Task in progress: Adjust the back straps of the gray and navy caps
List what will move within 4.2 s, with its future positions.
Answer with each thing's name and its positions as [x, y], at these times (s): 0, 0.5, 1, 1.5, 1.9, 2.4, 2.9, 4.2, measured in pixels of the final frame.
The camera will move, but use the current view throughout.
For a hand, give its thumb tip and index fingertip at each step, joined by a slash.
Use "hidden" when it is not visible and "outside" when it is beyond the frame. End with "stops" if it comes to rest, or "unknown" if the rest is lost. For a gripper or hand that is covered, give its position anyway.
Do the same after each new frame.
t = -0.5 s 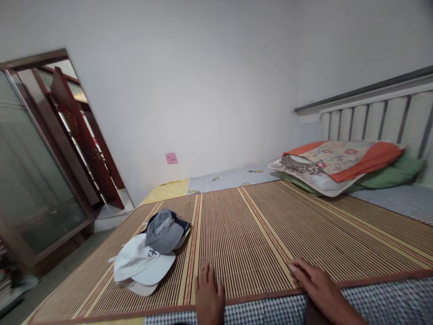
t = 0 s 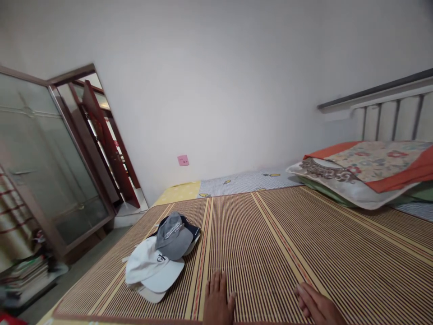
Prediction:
gray baseball cap: [173, 237] [173, 237] [173, 237] [173, 237] [173, 237] [173, 237] [173, 237] [208, 221]
left hand: [231, 291]/[225, 271] [228, 282]/[225, 268] [225, 282]/[225, 269] [224, 281]/[223, 267] [225, 280]/[223, 266] [228, 278]/[226, 268] [186, 247]/[189, 240] [213, 233]/[210, 225]
right hand: [297, 286]/[297, 302] [303, 283]/[301, 294] [270, 243]/[264, 251] [246, 286]/[247, 293] [245, 285]/[246, 292] [244, 281]/[247, 290] [245, 280]/[247, 287] unknown

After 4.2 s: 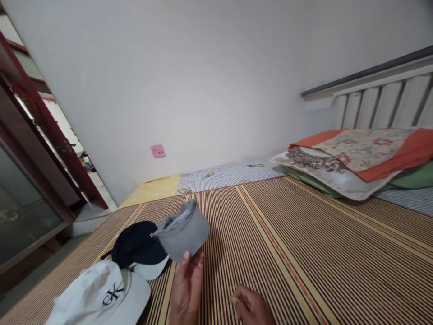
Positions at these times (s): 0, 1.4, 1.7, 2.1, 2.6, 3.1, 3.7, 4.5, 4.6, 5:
gray baseball cap: [183, 232] [231, 275] [242, 276] [247, 287] [252, 292] [242, 278] [247, 279] [256, 295] [256, 296] [250, 281]
left hand: [188, 253]/[184, 241] [201, 275]/[206, 266] [217, 270]/[220, 268] [223, 285]/[224, 289] [230, 277]/[233, 278] [224, 268]/[228, 269] [222, 265]/[223, 266] [237, 286]/[237, 287] [237, 285]/[238, 286] [232, 277]/[234, 277]

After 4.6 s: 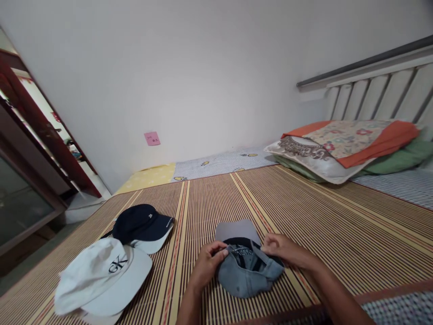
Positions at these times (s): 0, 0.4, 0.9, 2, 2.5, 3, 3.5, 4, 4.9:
gray baseball cap: [245, 259] [240, 248] [241, 246] [235, 244] [234, 247] [234, 249] [236, 247] [234, 245] [236, 243]
left hand: [229, 250]/[229, 252] [225, 245]/[226, 246] [226, 246]/[224, 248] [214, 239]/[213, 239] [209, 244]/[210, 248] [214, 254]/[208, 244] [217, 253]/[217, 237] [218, 252]/[218, 232] unknown
right hand: [261, 251]/[267, 251] [256, 230]/[257, 234] [273, 241]/[278, 240] [256, 247]/[253, 247] [258, 249]/[252, 249] [253, 244]/[255, 241] [253, 237]/[252, 233] [252, 241]/[249, 231] [258, 230]/[257, 232]

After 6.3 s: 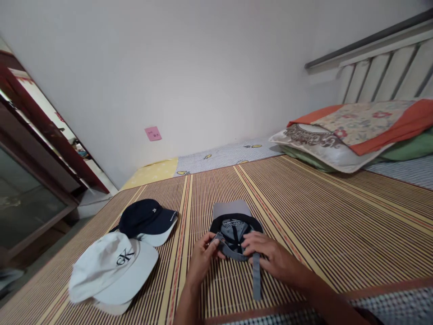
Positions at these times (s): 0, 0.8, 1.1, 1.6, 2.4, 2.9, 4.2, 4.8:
gray baseball cap: [235, 232] [238, 224] stops
left hand: [220, 238]/[221, 243] [227, 220]/[226, 223] [219, 220]/[219, 223] [224, 220]/[224, 224] [229, 220]/[228, 226] [226, 219]/[226, 224] [228, 221]/[228, 226] [230, 222]/[230, 228]
right hand: [256, 257]/[244, 258] [242, 202]/[238, 208] [237, 199]/[235, 206] [236, 213]/[238, 219] [229, 219]/[235, 222] [232, 211]/[236, 218] [231, 220]/[235, 225] [237, 213]/[233, 220]

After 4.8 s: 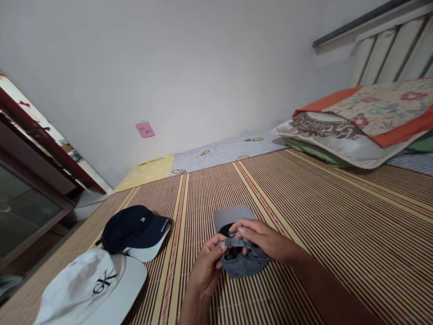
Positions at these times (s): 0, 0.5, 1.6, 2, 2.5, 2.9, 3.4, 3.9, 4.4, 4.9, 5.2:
gray baseball cap: [240, 242] [241, 243] [241, 245] [242, 245] [243, 245] [244, 245] [246, 246] stops
left hand: [228, 243]/[228, 248] [231, 245]/[230, 251] [232, 245]/[230, 250] [223, 235]/[224, 244] [225, 237]/[221, 247] [225, 238]/[222, 247] [231, 240]/[227, 250] [234, 242]/[229, 252] [227, 238]/[224, 247] [231, 247]/[223, 251] [233, 246]/[225, 249]
right hand: [236, 230]/[232, 237] [240, 240]/[242, 245] [234, 244]/[235, 244] [238, 253]/[233, 246] [252, 248]/[244, 243] [254, 236]/[253, 240] [253, 245]/[245, 236] [243, 253]/[239, 247] [253, 242]/[245, 245] [259, 241]/[252, 237] [252, 242]/[245, 235]

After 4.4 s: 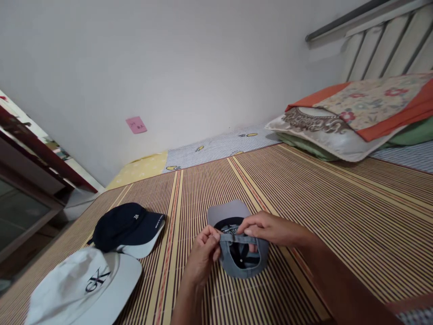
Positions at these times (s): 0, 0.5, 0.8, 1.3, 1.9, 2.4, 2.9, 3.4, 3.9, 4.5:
left hand: [220, 231]/[217, 240] [224, 240]/[216, 244] [225, 239]/[218, 242] [229, 243]/[224, 238] [234, 242]/[232, 242] [234, 241]/[235, 245] [232, 239]/[232, 243] stops
right hand: [245, 234]/[238, 237] [251, 233]/[245, 229] [244, 234]/[238, 227] [228, 235]/[223, 233] [230, 225]/[233, 229] [233, 228]/[235, 232] [236, 232]/[234, 236] [236, 235]/[235, 239] [234, 236]/[234, 238] [239, 234]/[237, 237]

